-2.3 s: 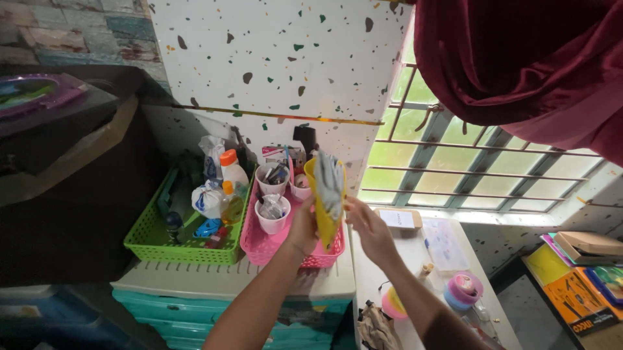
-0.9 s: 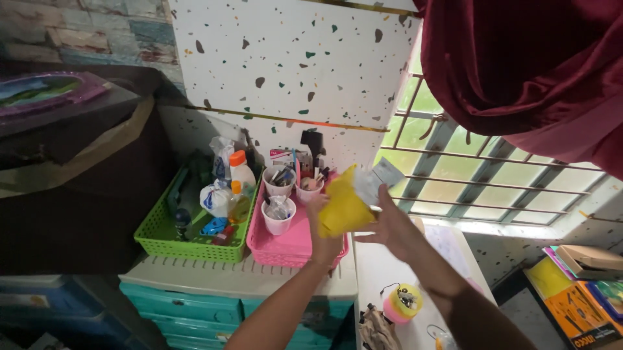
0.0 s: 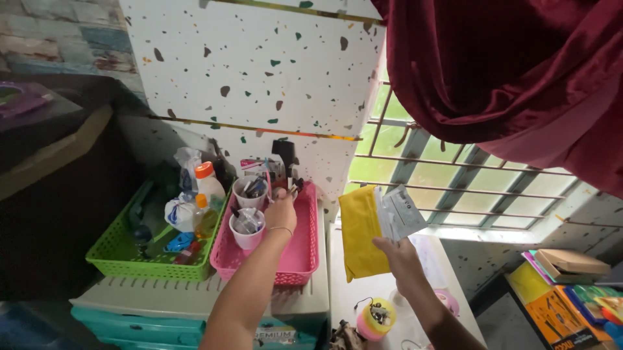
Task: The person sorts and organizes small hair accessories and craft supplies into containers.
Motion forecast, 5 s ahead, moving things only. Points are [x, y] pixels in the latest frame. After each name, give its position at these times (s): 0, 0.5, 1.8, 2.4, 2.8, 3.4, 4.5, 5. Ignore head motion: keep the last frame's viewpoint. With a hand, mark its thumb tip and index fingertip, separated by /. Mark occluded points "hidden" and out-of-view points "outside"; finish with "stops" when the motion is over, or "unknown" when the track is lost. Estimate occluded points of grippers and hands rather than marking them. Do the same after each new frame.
yellow pouch of silver sachets: [375, 228] [364, 225] [347, 206] [321, 211] [306, 211] stops
white cup with combs and brushes: [282, 192] [290, 209] [275, 250] [270, 247] [249, 221] stops
left hand: [290, 199]/[290, 195] [295, 214]/[287, 214] [266, 221]/[267, 220] [261, 232]/[258, 236] [248, 218]/[230, 206] [284, 236]/[290, 230] [299, 247]/[300, 230] [282, 234]/[276, 229]
right hand: [378, 238]/[380, 236] [367, 235]/[370, 230] [347, 214]/[352, 207] [319, 210]/[322, 205] [300, 214]/[318, 206] [293, 220]/[320, 204] [305, 255]/[303, 240] [303, 251]/[304, 240]

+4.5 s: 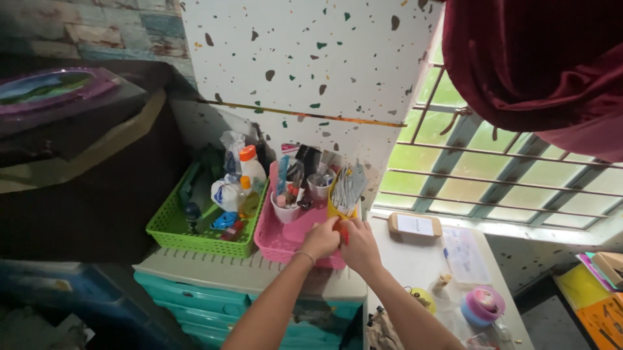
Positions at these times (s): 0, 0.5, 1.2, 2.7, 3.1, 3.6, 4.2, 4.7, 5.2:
left hand: [335, 232]/[336, 215] [319, 218]/[312, 213] [288, 222]/[275, 208] [291, 223]/[290, 206] [290, 222]/[292, 209] [290, 221]/[292, 204] [299, 217]/[300, 210] [342, 225]/[344, 223] [342, 226]/[342, 222]
right hand: [342, 240]/[340, 225] [339, 236]/[341, 225] [336, 238]/[338, 230] [303, 220]/[303, 202] [301, 211]/[293, 194] [313, 217]/[308, 203] [393, 221]/[389, 216] [443, 233]/[439, 230] [441, 249]/[466, 235]

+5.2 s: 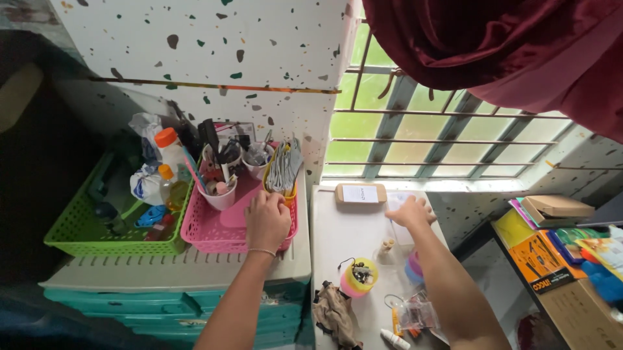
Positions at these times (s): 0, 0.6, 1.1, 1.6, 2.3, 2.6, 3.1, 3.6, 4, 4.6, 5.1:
yellow pouch of silver sachets: [283, 173] [280, 171] [282, 171] [284, 173] [276, 173] [275, 174] [268, 172] [270, 174] [270, 172] [273, 177] [276, 174]
clear flat plastic case: [404, 214] [407, 207] [384, 188] [329, 189] [300, 179] [298, 181] [287, 175] [285, 168] [289, 169] [284, 161] [288, 161]
left hand: [282, 205]/[282, 201] [282, 206]/[279, 201] [285, 206]/[282, 201] [272, 198]/[264, 189] [278, 192]/[264, 182] [269, 191]/[257, 177] [281, 200]/[259, 181] [273, 196]/[258, 180] [267, 194]/[254, 179] [277, 200]/[258, 178] [277, 201]/[262, 183]
right hand: [388, 214]/[411, 198] [392, 218]/[424, 202] [382, 208]/[405, 187] [324, 201]/[347, 186] [293, 193]/[322, 166] [289, 188]/[310, 174] [277, 182]/[303, 165] [284, 178]/[294, 163] [299, 162]/[297, 165] [283, 182]/[295, 157] [286, 178]/[290, 166]

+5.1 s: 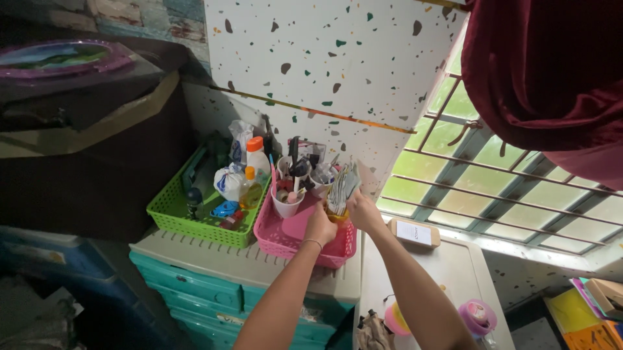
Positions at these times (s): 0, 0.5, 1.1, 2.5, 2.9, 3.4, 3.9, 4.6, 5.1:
clear flat plastic case: [356, 185] [358, 188] hidden hidden hidden hidden hidden [371, 197] hidden
tan rectangular case: [415, 234] [415, 234] [418, 232] [378, 214] [316, 215] [317, 219] [366, 230] [531, 333] [493, 295]
white printed card: [414, 232] [414, 232] [415, 230] [370, 200] [311, 194] [325, 206] [394, 242] outside hidden
left hand: [337, 219]/[325, 200] [331, 215]/[324, 206] [348, 216]/[349, 212] [357, 211]/[356, 210] [300, 196]/[300, 192] [294, 198]/[301, 197] [333, 208]/[341, 212] [485, 300]/[488, 312] [445, 273]/[452, 281]
right hand: [349, 200]/[353, 189] [349, 205]/[356, 198] [432, 228]/[435, 225] [373, 224]/[384, 219] [318, 215]/[328, 210] [326, 223]/[336, 197] [404, 234]/[400, 233] outside [493, 333]/[487, 325]

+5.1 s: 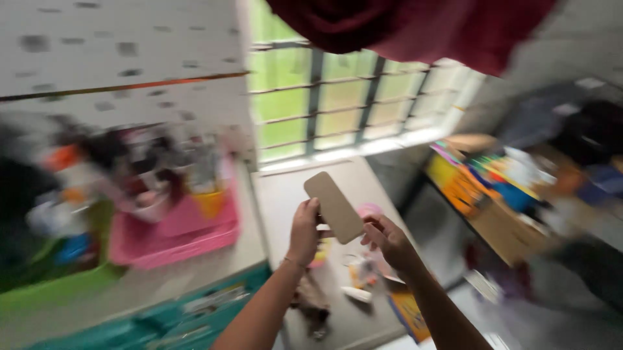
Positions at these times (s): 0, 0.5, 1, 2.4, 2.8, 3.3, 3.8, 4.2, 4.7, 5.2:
white cup with combs and brushes: [149, 205] [149, 205] [139, 203] [118, 211] [118, 211] [118, 211] [118, 211] [118, 211] [118, 211] [123, 209]
tan rectangular case: [335, 207] [200, 195] [182, 187] [168, 230] [171, 230] [175, 242] [176, 230] [193, 225] [184, 220] [180, 212]
left hand: [314, 201]/[325, 204] [140, 214]/[140, 212] [142, 227]/[142, 219] [93, 220]/[104, 218] [101, 222]/[106, 219] [106, 224]/[111, 221] [108, 224]/[111, 221] [115, 221]/[119, 219] [153, 222]/[162, 226] [139, 223]/[141, 212]
right hand: [365, 229]/[362, 224] [219, 205]/[222, 189] [162, 178]/[175, 173] [184, 229]/[185, 217] [198, 227]/[181, 217] [184, 240]/[183, 234] [184, 222]/[184, 219] [201, 199]/[199, 199] [175, 238]/[175, 216] [181, 239]/[189, 224]

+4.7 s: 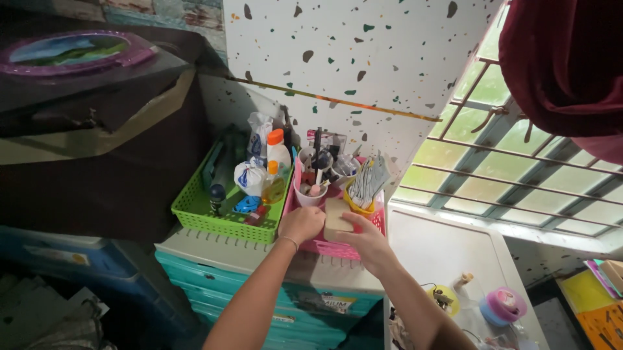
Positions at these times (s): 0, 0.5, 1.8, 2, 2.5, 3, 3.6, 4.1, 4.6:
tan rectangular case: [338, 220] [330, 211] [335, 204] stops
small clear plastic cup: [469, 316] [469, 316] [469, 316] [469, 316] [469, 316] [469, 316] [469, 309] [473, 282] [441, 246]
left hand: [320, 211]/[320, 217] [311, 206]/[312, 198] [317, 202]/[322, 190] [322, 205]/[322, 196] [404, 275]/[405, 257] [465, 325]/[441, 299] [463, 323]/[436, 285] [441, 307]/[431, 279] [425, 276]/[416, 263]
right hand: [338, 233]/[339, 214] [329, 234]/[338, 225] [347, 214]/[347, 213] [350, 247]/[348, 239] [493, 300]/[492, 291] outside [502, 333]/[501, 323] [502, 298]/[500, 296] [472, 272]/[472, 270]

